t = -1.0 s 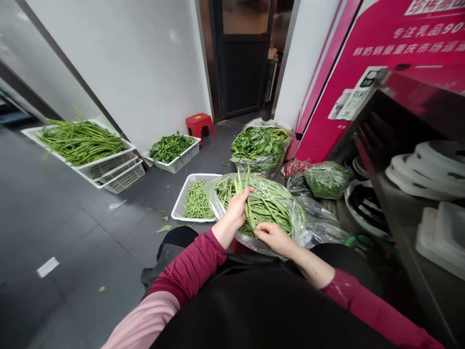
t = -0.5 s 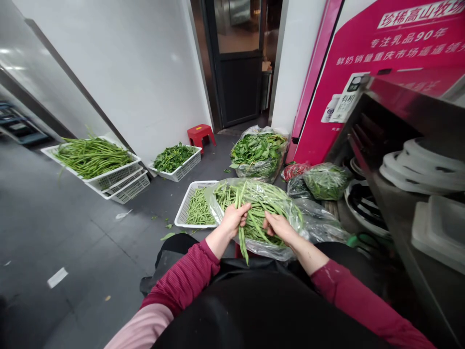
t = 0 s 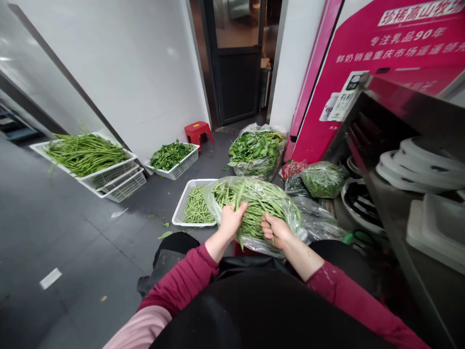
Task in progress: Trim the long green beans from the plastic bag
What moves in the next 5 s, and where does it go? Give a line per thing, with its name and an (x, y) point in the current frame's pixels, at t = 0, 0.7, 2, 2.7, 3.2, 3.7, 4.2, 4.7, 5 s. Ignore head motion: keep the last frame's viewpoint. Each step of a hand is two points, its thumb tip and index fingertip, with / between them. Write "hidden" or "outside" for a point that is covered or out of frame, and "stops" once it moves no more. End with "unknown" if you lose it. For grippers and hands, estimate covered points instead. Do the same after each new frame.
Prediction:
bunch of long green beans: (238, 211) (239, 221) (254, 209) (232, 212) (233, 217) (238, 219) (242, 225) (231, 214) (226, 210)
left hand: (246, 202)/(245, 207) (248, 202)/(246, 207) (254, 209)/(251, 211) (232, 187)/(233, 190) (241, 204)/(243, 204) (249, 204)/(250, 201) (250, 217)/(251, 213) (238, 203)/(240, 201) (235, 198)/(238, 198)
right hand: (266, 211)/(267, 219) (260, 213)/(261, 225) (255, 208)/(258, 219) (252, 235)/(256, 240) (263, 224)/(263, 227) (262, 228)/(267, 230) (255, 227)/(255, 231) (260, 230)/(257, 235) (260, 227)/(262, 235)

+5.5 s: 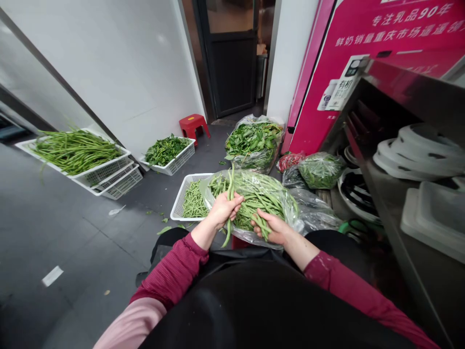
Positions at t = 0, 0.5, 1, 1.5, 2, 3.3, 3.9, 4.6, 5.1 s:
bunch of long green beans: (231, 204) (244, 213) (235, 207) (232, 199) (232, 202) (247, 213) (230, 194) (249, 215) (227, 193)
left hand: (244, 197)/(241, 201) (256, 211)/(253, 215) (244, 199)/(242, 203) (228, 182)/(231, 181) (228, 183)/(231, 184) (259, 212)/(257, 216) (243, 196)/(242, 202) (250, 215)/(245, 216) (235, 186)/(233, 188)
right hand: (258, 210)/(256, 217) (260, 209)/(262, 217) (256, 211)/(260, 216) (249, 228)/(251, 229) (252, 237)/(252, 239) unknown

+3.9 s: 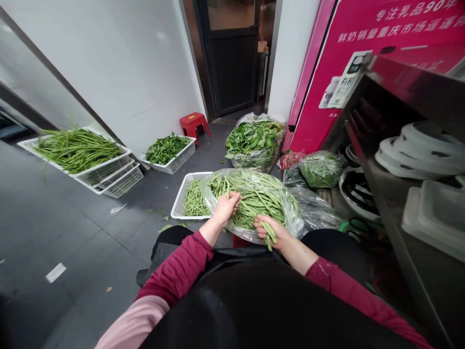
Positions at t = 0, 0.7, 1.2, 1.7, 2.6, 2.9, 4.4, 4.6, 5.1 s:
bunch of long green beans: (229, 193) (248, 214) (226, 192) (234, 189) (266, 221) (266, 223) (259, 214) (222, 194) hidden
left hand: (242, 195)/(241, 200) (250, 214)/(245, 214) (235, 185)/(232, 186) (246, 187)/(247, 188) (250, 205)/(250, 214) (256, 207)/(256, 216) (248, 223)/(252, 221) (244, 233)/(246, 233) (238, 231)/(238, 234)
right hand: (257, 216)/(259, 221) (256, 217)/(258, 219) (250, 226)/(250, 228) unknown

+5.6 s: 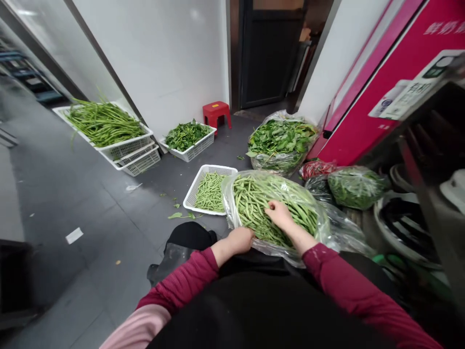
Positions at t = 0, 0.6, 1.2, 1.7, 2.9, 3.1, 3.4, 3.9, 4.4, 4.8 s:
long green bean: hidden (261, 204) (259, 200) (262, 208) (276, 218) (273, 223) (263, 201) (271, 214) (281, 233) (281, 220)
left hand: (253, 240)/(254, 241) (274, 204)/(272, 209) (270, 207)/(269, 210) (268, 210)/(266, 215) (284, 226)/(278, 230) (277, 221)/(270, 223) (268, 196)/(267, 209) (277, 206)/(277, 212) (277, 210)/(284, 215) (282, 216)/(279, 222)
right hand: (265, 210)/(267, 211) (284, 238)/(279, 236) (289, 238)/(291, 240) (290, 239)/(291, 241) (279, 222)/(281, 232) (282, 221)/(285, 231) (278, 234)/(281, 236) (280, 230)/(284, 234) (283, 227)/(279, 236) (291, 222)/(294, 230)

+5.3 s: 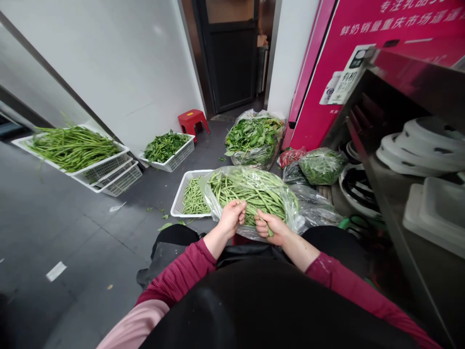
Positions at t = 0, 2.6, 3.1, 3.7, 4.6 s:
long green bean: (246, 208) (253, 222) (257, 229) hidden hidden
left hand: (247, 201)/(246, 206) (258, 220)/(257, 226) (261, 218)/(261, 224) (251, 207)/(248, 212) (264, 229)/(256, 233)

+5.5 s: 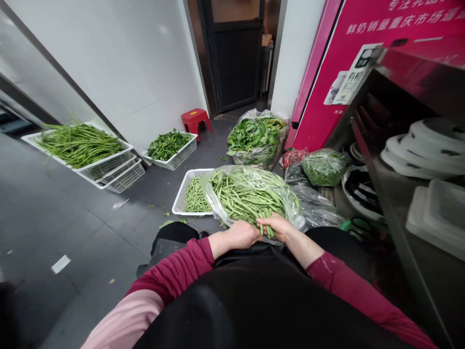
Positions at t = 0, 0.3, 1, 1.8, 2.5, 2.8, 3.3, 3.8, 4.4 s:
handful of snapped green beans: (267, 231) (274, 223) (275, 226) (272, 232) (272, 239) (274, 212) (275, 220) (268, 229) (271, 236)
left hand: (263, 243)/(257, 246) (251, 213)/(255, 209) (251, 203)/(248, 210) (264, 221)/(259, 227) (259, 230)/(257, 232) (242, 214)/(247, 214) (264, 221)/(265, 229) (257, 229)/(254, 234) (251, 200)/(250, 201)
right hand: (256, 219)/(259, 219) (266, 216)/(263, 213) (268, 214)/(270, 217) unknown

